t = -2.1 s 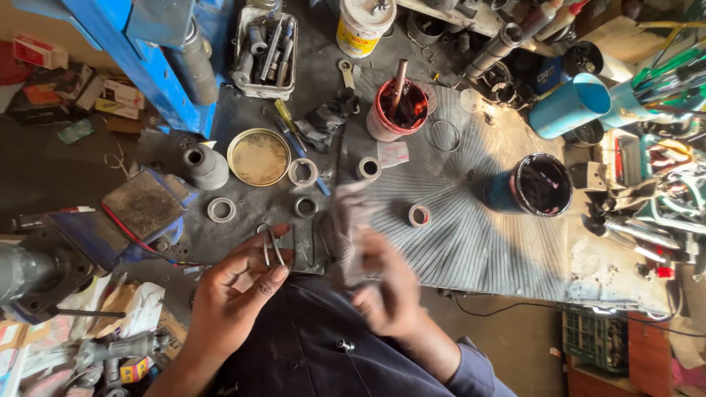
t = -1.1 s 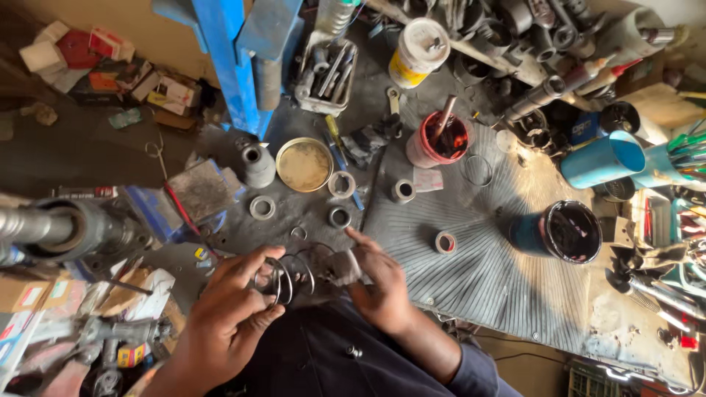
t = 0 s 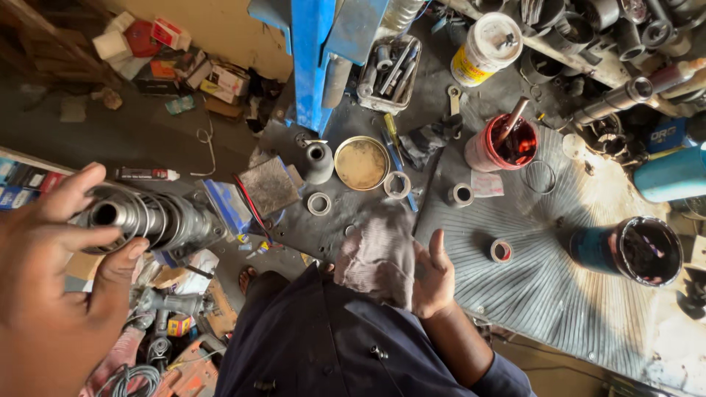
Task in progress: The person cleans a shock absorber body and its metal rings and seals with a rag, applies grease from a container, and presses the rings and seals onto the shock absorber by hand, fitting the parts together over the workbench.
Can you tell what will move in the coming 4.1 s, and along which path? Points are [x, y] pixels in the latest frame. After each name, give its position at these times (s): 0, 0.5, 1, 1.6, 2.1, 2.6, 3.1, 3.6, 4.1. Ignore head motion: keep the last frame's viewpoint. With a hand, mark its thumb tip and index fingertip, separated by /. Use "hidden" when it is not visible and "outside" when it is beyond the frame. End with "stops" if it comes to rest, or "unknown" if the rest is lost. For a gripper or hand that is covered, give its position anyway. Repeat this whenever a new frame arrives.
grey cloth rag: [377, 260] [347, 250] [289, 288] [279, 347] [348, 307] [470, 258] stops
metal coil spring: [132, 218] [145, 227] stops
large flat metal ring: [397, 184] [397, 184] [397, 184] [397, 184] [397, 184] [397, 184] [392, 227] [165, 354] [131, 218]
left hand: [133, 241]/[93, 227] [148, 263]/[47, 152] outside/[91, 374] [280, 331]/[275, 308] [331, 299]/[357, 291] [393, 212]/[399, 209] [381, 240]/[388, 233] [178, 346]/[176, 339] [70, 222]/[76, 211]
right hand: [443, 231]/[387, 224] [403, 239]/[353, 217] [334, 292]/[294, 257] [267, 376]/[251, 341] [372, 309]/[367, 295] [516, 286]/[524, 276] [460, 275]/[459, 269] [379, 255]/[375, 241] [323, 271]/[318, 257]

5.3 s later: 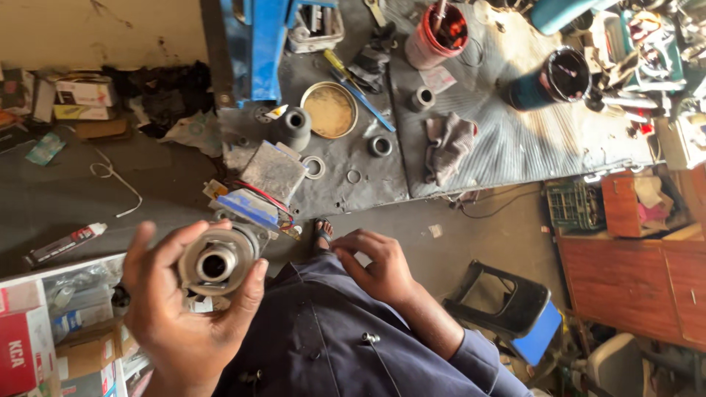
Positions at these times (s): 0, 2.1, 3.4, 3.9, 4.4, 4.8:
left hand: [258, 264]/[199, 227] [269, 250]/[235, 238] unknown
right hand: [339, 252]/[335, 244] [402, 93]/[400, 80] [435, 110]/[431, 101] outside outside [414, 125]/[401, 116]

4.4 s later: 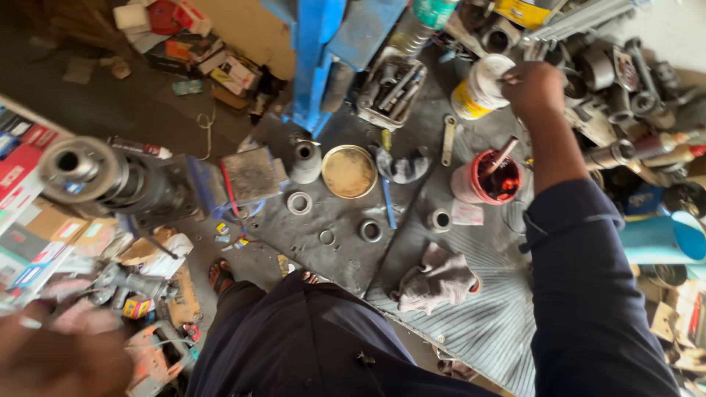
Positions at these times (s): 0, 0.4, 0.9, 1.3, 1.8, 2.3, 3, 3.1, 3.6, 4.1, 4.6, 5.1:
grey cloth rag: [437, 279] [437, 279] [434, 276] [413, 277] [324, 279] [293, 276] [241, 259] [235, 255] [229, 289] [212, 281] [197, 271] [200, 275]
small metal key piece: hidden hidden hidden hidden [375, 307] [327, 301] [360, 268] [360, 274] hidden hidden hidden hidden
left hand: [106, 293]/[77, 293] [320, 275]/[322, 253] [348, 266]/[346, 251] [373, 331]/[379, 294] [289, 283]/[304, 284] [268, 241]/[299, 250] [264, 274]/[286, 267] [272, 272]/[291, 264] [239, 300]/[259, 295] [209, 285]/[229, 287] [215, 288]/[229, 277] [206, 291]/[226, 281]
right hand: [499, 81]/[499, 69] [393, 237]/[387, 221] [417, 285]/[431, 266] [424, 309]/[435, 305] [361, 320]/[368, 305] [322, 314]/[332, 296] [350, 270]/[360, 256] [349, 273]/[358, 261] [255, 308]/[291, 284] [260, 318]/[256, 286] [210, 300]/[232, 282] [218, 306]/[226, 295]

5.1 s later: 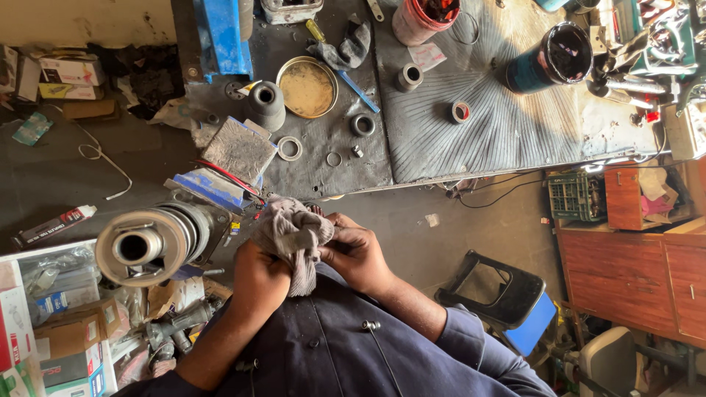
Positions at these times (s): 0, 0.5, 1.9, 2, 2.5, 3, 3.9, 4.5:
grey cloth rag: [292, 236] [297, 235] [366, 180] [350, 191] [292, 221] [344, 203] [365, 209] [364, 211]
small metal key piece: hidden hidden [419, 168] [423, 168] [371, 144] [384, 152] [413, 170] [414, 170]
left hand: [292, 250]/[304, 231] [303, 231]/[309, 223] [382, 159]/[381, 154] [373, 168]/[373, 161] [313, 192]/[306, 178] [364, 194]/[362, 179] [388, 190]/[386, 181] [399, 205]/[385, 175]
right hand: [314, 251]/[311, 241] [322, 233]/[321, 231] [408, 175]/[413, 169] [409, 172]/[411, 166] [369, 151]/[371, 140] [395, 173]/[395, 160] [413, 178]/[415, 162] [419, 186]/[415, 175]

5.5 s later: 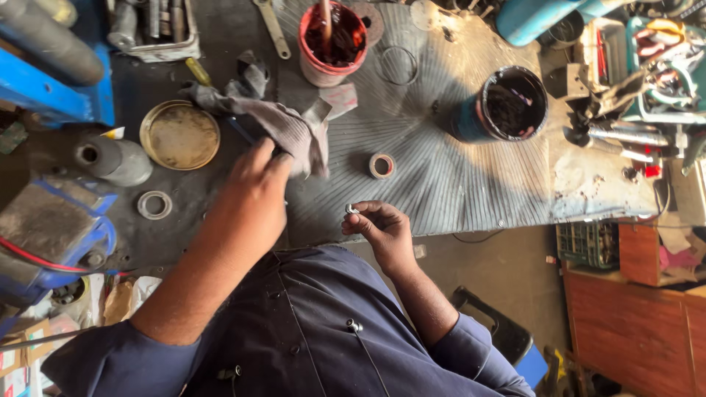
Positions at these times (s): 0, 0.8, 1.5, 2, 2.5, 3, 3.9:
small metal key piece: [351, 210] [323, 225] [83, 329] outside outside outside outside
left hand: [283, 182]/[288, 151] [270, 213]/[263, 207] [96, 333]/[106, 326] outside outside outside outside
right hand: [355, 219]/[353, 209] [332, 232]/[330, 222] [98, 344]/[81, 331] outside outside outside outside

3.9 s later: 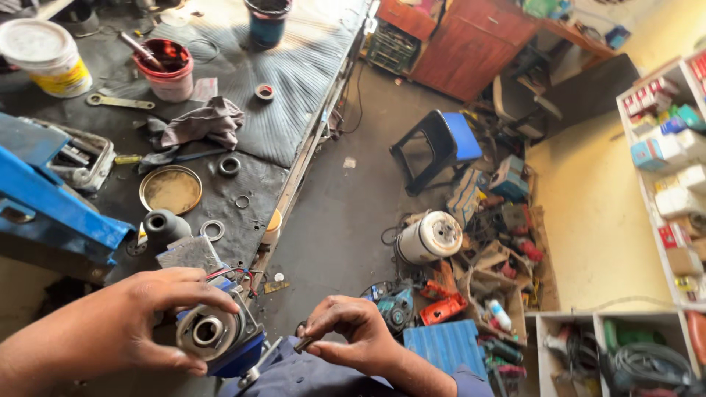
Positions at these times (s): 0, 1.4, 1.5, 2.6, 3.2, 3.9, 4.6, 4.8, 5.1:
small metal key piece: [303, 343] [236, 350] [239, 348] [235, 352] [237, 355] [237, 357] [224, 359] [225, 357] [225, 347]
left hand: [198, 373]/[234, 311] [204, 366]/[238, 316] [206, 362]/[235, 316] [199, 357]/[216, 312] [194, 356]/[221, 314] [189, 357]/[213, 327] [191, 362]/[219, 319] stops
right hand: [314, 352]/[311, 340] [238, 364]/[247, 357] [239, 363]/[248, 356] [234, 361]/[244, 358] [236, 366]/[248, 360] [237, 369]/[247, 362] [221, 374]/[231, 369] [223, 371]/[232, 368] [221, 361]/[224, 350]

